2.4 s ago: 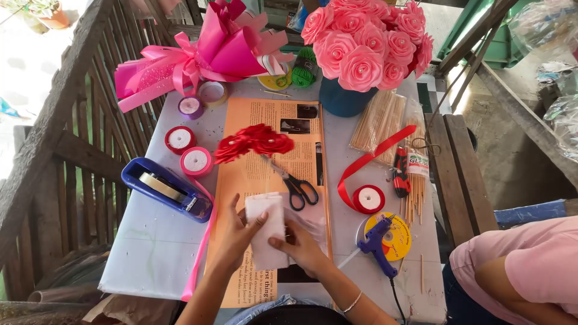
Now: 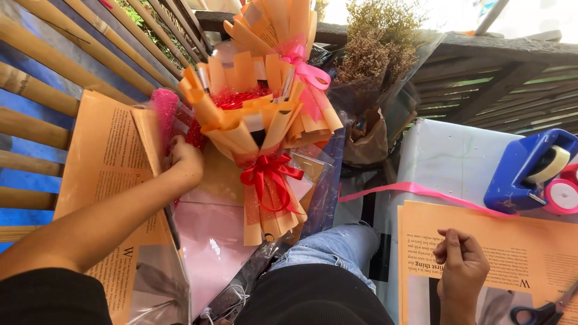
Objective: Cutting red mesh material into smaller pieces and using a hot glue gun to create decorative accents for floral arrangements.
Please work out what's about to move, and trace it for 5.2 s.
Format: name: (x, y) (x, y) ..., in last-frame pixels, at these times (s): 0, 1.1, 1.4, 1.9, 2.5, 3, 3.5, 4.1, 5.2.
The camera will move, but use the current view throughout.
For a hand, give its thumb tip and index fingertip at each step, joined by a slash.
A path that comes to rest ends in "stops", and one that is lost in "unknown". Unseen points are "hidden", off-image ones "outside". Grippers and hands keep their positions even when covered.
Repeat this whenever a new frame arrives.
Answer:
red glitter mesh roll: (195, 134) (145, 37) (347, 75) outside outside (559, 300) (532, 276) (518, 268) (577, 315)
left hand: (181, 163)/(184, 168) (135, 27)/(101, 3) (378, 74)/(380, 45) outside outside outside outside outside (512, 219)/(521, 197)
right hand: (451, 231)/(442, 232) (408, 222)/(400, 225) (419, 231)/(417, 215) outside outside outside (566, 315)/outside (532, 279)/(542, 266) outside/(576, 319)

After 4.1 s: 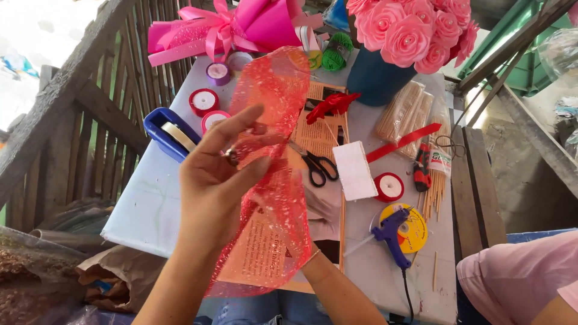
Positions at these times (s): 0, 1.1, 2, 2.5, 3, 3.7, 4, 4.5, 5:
red glitter mesh roll: (275, 181) (316, 136) (330, 145) (318, 135) (318, 135) (317, 137) stops
blue hot glue gun: (391, 235) (391, 235) (391, 235) (393, 229) (416, 241) (423, 243) stops
left hand: (269, 159)/(255, 108) (231, 172)/(210, 161) (190, 282)/(155, 244) (193, 276)/(167, 244) (177, 253)/(180, 246) (145, 195)/(145, 192) (165, 170)/(160, 153) (145, 112)/(154, 110) (134, 99)/(136, 89)
right hand: (283, 182)/(273, 168) (326, 181)/(316, 152) (346, 161)/(330, 130) (380, 252)/(405, 233) (417, 259)/(423, 237) (327, 313)/(336, 276) (306, 285)/(306, 277) (320, 288)/(319, 285) (317, 267)/(320, 262)

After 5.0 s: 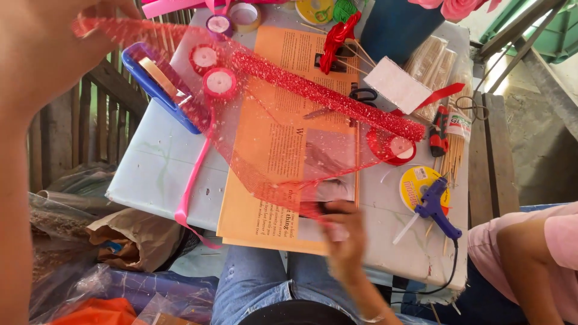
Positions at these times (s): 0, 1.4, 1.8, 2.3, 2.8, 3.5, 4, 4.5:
red glitter mesh roll: (325, 95) (325, 103) (326, 102) (327, 102) (349, 112) (364, 130) (358, 123) (358, 123)
left hand: (120, 33)/(121, 21) (193, 168)/(195, 154) (199, 181)/(208, 157) (230, 199)/(221, 182) (268, 213)/(263, 196) (238, 120)/(238, 101) (278, 169)/(276, 149) (281, 157)/(280, 134)
right hand: (323, 223)/(326, 219) (418, 188)/(420, 186) (391, 197)/(408, 177) (390, 164)/(395, 148) (372, 134)/(371, 110) (363, 155)/(377, 140) (307, 185)/(320, 169) (295, 151)/(296, 155)

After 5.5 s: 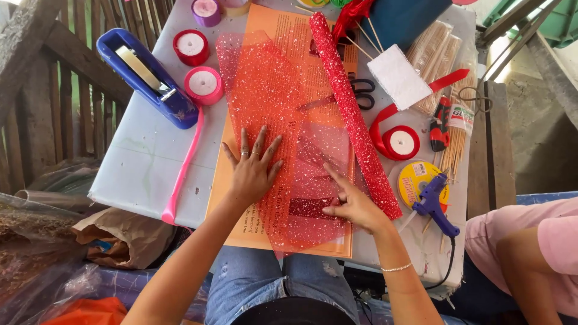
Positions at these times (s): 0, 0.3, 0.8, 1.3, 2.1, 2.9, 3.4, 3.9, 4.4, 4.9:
black-handled scissors: (346, 96) (346, 96) (346, 96) (346, 96) (352, 97) (312, 228) (342, 265) (331, 264) (322, 258) (314, 234)
orange newsprint wrapping sheets: (287, 128) (287, 128) (287, 128) (287, 128) (287, 128) (270, 119) (263, 125) stops
left hand: (282, 160)/(281, 135) (277, 154)/(274, 129) (225, 43)/(217, 20) (210, 48)/(201, 22) (291, 161)/(285, 135) (275, 182)/(273, 159) (258, 198)/(241, 172) (247, 223)/(241, 201) (243, 227)/(237, 204) (238, 232)/(232, 208)
right hand: (322, 210)/(326, 162) (326, 218)/(321, 187) (258, 253)/(251, 216) (260, 260)/(252, 221) (369, 102)/(368, 94) (317, 252)/(323, 259) (357, 272)/(340, 297) (346, 272)/(329, 298) (326, 272)/(327, 293) (317, 247)/(314, 263)

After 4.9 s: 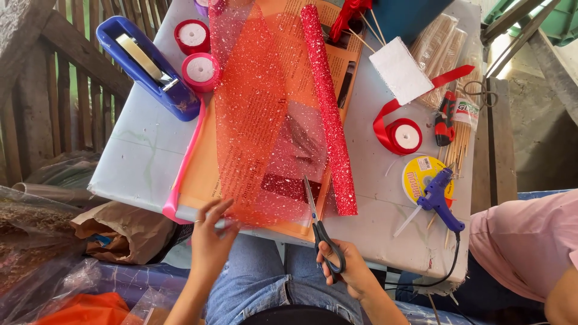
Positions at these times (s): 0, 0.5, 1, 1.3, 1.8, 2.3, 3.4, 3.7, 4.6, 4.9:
black-handled scissors: (318, 227) (318, 212) (318, 216) (314, 208) (314, 210) (312, 212) (309, 209) (307, 207) (294, 161) (288, 148)
left hand: (240, 225)/(234, 201) (304, 224)/(310, 212) (311, 236)/(311, 221) (307, 229)/(304, 209) (294, 214)/(292, 211) (267, 209)/(266, 209) (307, 238)/(306, 211) stops
right hand: (321, 240)/(318, 257) (320, 220)/(317, 246) (322, 226)/(319, 251) (318, 216)/(313, 241) (318, 219)/(312, 244) (314, 220)/(310, 243) (309, 217)/(310, 241) (306, 216)/(307, 239) (292, 171)/(297, 193) (288, 157)/(289, 181)

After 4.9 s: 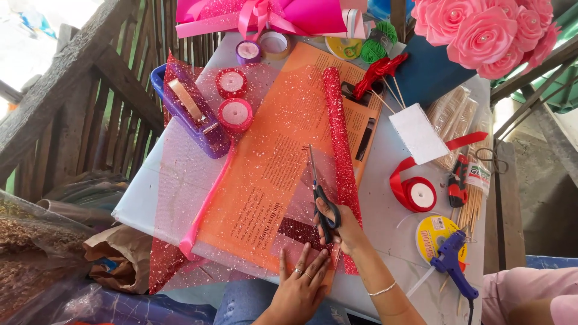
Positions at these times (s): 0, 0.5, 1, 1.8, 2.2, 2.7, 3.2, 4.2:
red glitter mesh roll: (343, 167) (343, 167) (343, 167) (338, 164) (303, 171) (477, 194) (468, 169) (470, 167)
cut sheet of red glitter mesh: hidden hidden (232, 172) (232, 172) (232, 172) (232, 172) (232, 172) (284, 165)
black-handled scissors: (319, 191) (312, 159) (304, 92) (349, 154) (305, 165) (483, 236) (493, 157) (403, 176)
left hand: (326, 284)/(330, 258) (326, 283)/(330, 257) (339, 279)/(333, 254) (328, 271)/(332, 252) (310, 279)/(316, 252) (286, 272)/(303, 251) (183, 250)/(178, 232) (287, 256)/(295, 207)
right hand: (318, 200)/(315, 223) (311, 165)/(309, 184) (301, 90)/(300, 117) (338, 174)/(354, 175) (295, 192)/(316, 178) (429, 232)/(468, 232) (468, 172)/(490, 174) (387, 212)/(380, 196)

